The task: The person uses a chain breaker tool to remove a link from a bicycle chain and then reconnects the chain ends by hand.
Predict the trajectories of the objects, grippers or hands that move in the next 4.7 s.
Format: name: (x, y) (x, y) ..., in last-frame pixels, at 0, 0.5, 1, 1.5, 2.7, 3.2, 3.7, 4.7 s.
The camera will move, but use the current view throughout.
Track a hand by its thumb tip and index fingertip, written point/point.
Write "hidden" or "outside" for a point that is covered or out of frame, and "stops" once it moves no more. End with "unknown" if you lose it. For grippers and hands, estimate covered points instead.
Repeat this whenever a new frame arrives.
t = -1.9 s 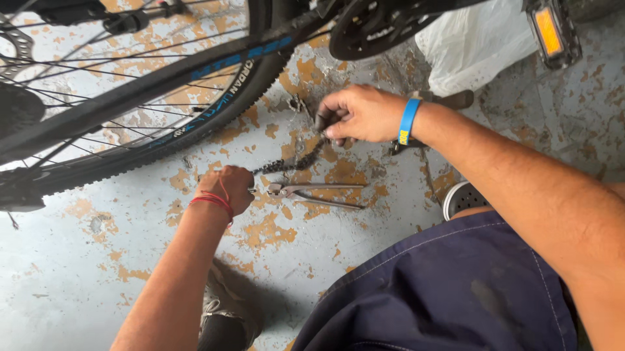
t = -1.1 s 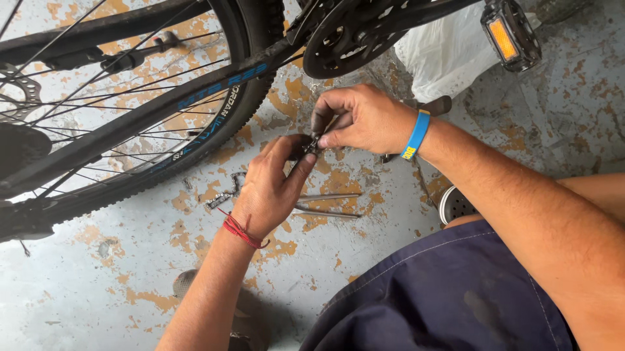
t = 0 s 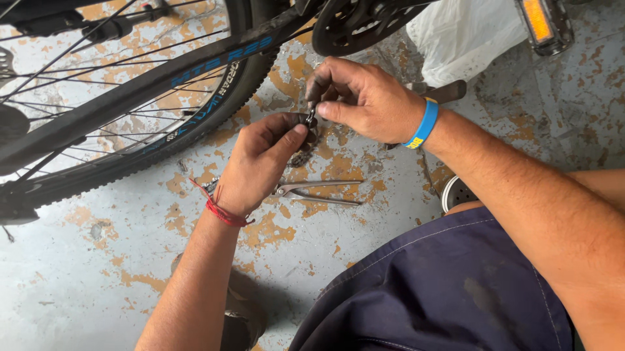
chain breaker with blue T-handle: (393, 145) (393, 145) (393, 145) (393, 145) (375, 110) (346, 113) (333, 126) (324, 129)
left hand: (304, 127)/(308, 142) (308, 143)/(312, 127) (307, 130)/(309, 124) (310, 130)/(307, 143) (295, 113)/(298, 118) (316, 105)/(310, 98) (298, 114)/(296, 97) (295, 117)/(295, 100)
right hand: (320, 110)/(313, 98) (316, 119)/(311, 109) (319, 112)/(318, 102) (355, 114)/(348, 108) (352, 116)/(355, 100) (310, 107)/(316, 84) (305, 111)/(302, 98) (300, 116)/(297, 107)

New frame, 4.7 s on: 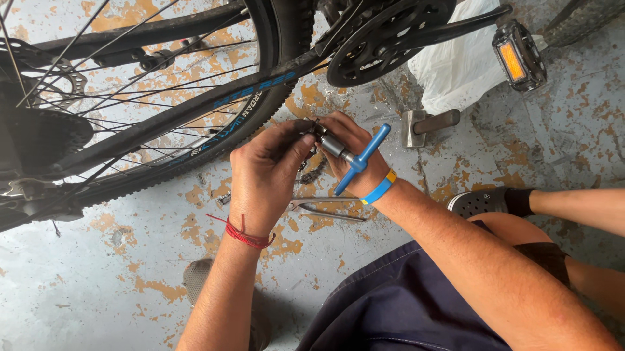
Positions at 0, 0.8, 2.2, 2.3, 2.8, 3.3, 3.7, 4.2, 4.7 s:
left hand: (311, 136)/(311, 122) (309, 138)/(306, 126) (311, 141)/(304, 140) (310, 140)/(304, 140) (310, 135)/(304, 135) (316, 133)/(309, 134) (320, 122)/(316, 124) (319, 130)/(314, 129) (320, 140)/(316, 133)
right hand: (314, 136)/(312, 128) (315, 136)/(311, 123) (306, 136)/(302, 124) (307, 135)/(303, 124) (311, 131)/(306, 117) (308, 129)/(306, 121) (315, 120)/(311, 111) (315, 123)/(311, 115) (312, 129)/(313, 114)

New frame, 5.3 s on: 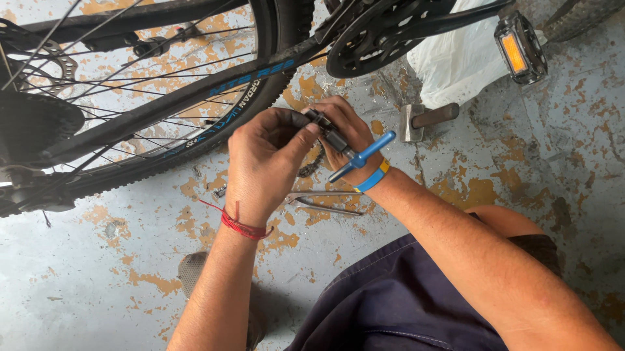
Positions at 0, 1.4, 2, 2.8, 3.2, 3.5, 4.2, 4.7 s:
short bicycle chain piece: (310, 168) (310, 167) (306, 168) (299, 167) stops
chain breaker with blue T-handle: (336, 140) (331, 148) (328, 145) (324, 138) stops
left hand: (314, 127)/(310, 126) (307, 133)/(300, 118) (304, 128)/(299, 112) (299, 125)/(296, 116) (296, 129)/(296, 111) (295, 127)/(296, 115) (299, 124)/(300, 116) (291, 126)/(295, 118)
right hand: (308, 122)/(307, 112) (304, 133)/(306, 118) (303, 132)/(302, 117) (303, 137)/(314, 112) (303, 128)/(305, 94) (301, 134)/(298, 98) stops

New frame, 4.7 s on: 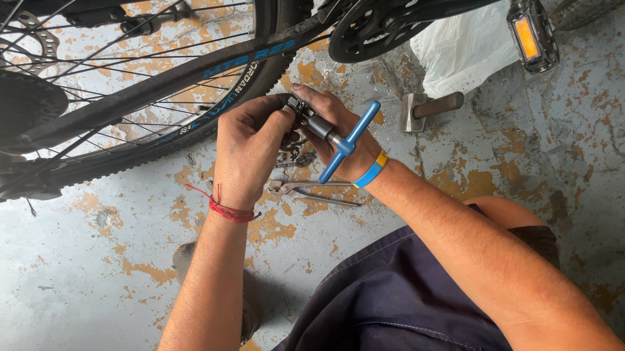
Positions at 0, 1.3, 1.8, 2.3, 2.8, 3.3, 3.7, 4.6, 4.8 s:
short bicycle chain piece: (295, 155) (293, 140) (220, 181) (229, 177) stops
chain breaker with blue T-handle: (321, 127) (337, 130) (340, 127) (346, 127) (345, 133) (340, 136) (340, 133) (334, 131) (334, 133)
left hand: (289, 114)/(294, 105) (326, 141)/(326, 99) (329, 142)/(318, 113) (339, 142)/(322, 117) (339, 142)/(321, 119) (332, 145)/(323, 119) (332, 141)/(320, 119) (326, 135)/(317, 117) (329, 139)/(315, 123)
right hand: (299, 119)/(295, 87) (312, 133)/(319, 81) (321, 144)/(327, 63) (360, 150)/(363, 121) (381, 132)/(361, 103) (384, 118)/(394, 67) (378, 117)/(373, 123) (363, 149)/(347, 134) (351, 174)/(351, 129)

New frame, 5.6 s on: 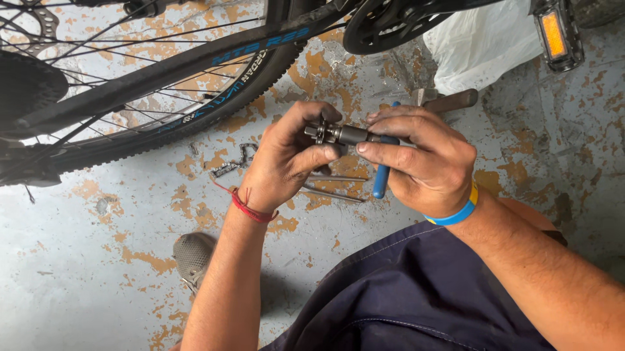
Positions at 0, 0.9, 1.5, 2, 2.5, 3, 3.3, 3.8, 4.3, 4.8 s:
short bicycle chain piece: (242, 158) (253, 154) stops
chain breaker with blue T-handle: (353, 136) (351, 137) (334, 142) (341, 131) (341, 130) (341, 131) (347, 131) (336, 127) (341, 132) (333, 129)
left hand: (338, 151)/(335, 124) (313, 125)/(331, 117) (308, 129)/(323, 118) (314, 112)/(329, 108) (300, 101)/(329, 108) (295, 104)/(326, 108) (300, 109)/(331, 108) (287, 103)/(319, 104) (295, 107)/(326, 108) (279, 111)/(311, 104)
right hand: (383, 144)/(360, 147) (377, 144)/(354, 153) (343, 167)/(338, 175) (345, 153)/(365, 132) (346, 165)/(360, 135) (355, 166)/(361, 134) (381, 107)/(350, 153) (346, 167)/(360, 123) (365, 116)/(356, 149) (348, 177)/(387, 141)

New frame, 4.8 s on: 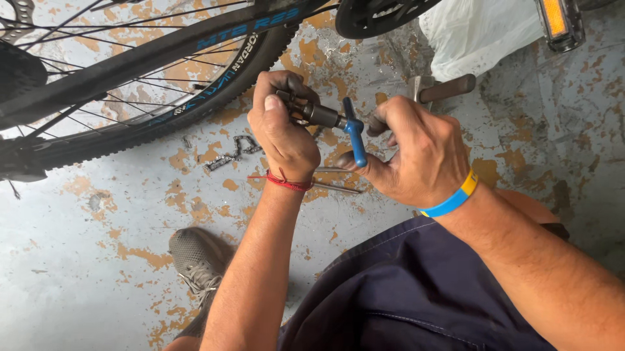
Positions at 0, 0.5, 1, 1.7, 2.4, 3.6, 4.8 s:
chain breaker with blue T-handle: (325, 116) (342, 131) (334, 131) (335, 119) (338, 125) (341, 117) (343, 124)
left hand: (269, 98)/(302, 92) (288, 107)/(325, 102) (280, 106)/(314, 104) (282, 98)/(316, 94) (290, 99)/(323, 95) (286, 91)/(324, 91) (286, 97)/(325, 95)
right hand: (341, 166)/(382, 129) (365, 98)/(359, 165) (357, 156)/(358, 132) (340, 161)/(354, 110) (375, 121)/(371, 149) (363, 96)/(347, 143) (374, 97)/(348, 148)

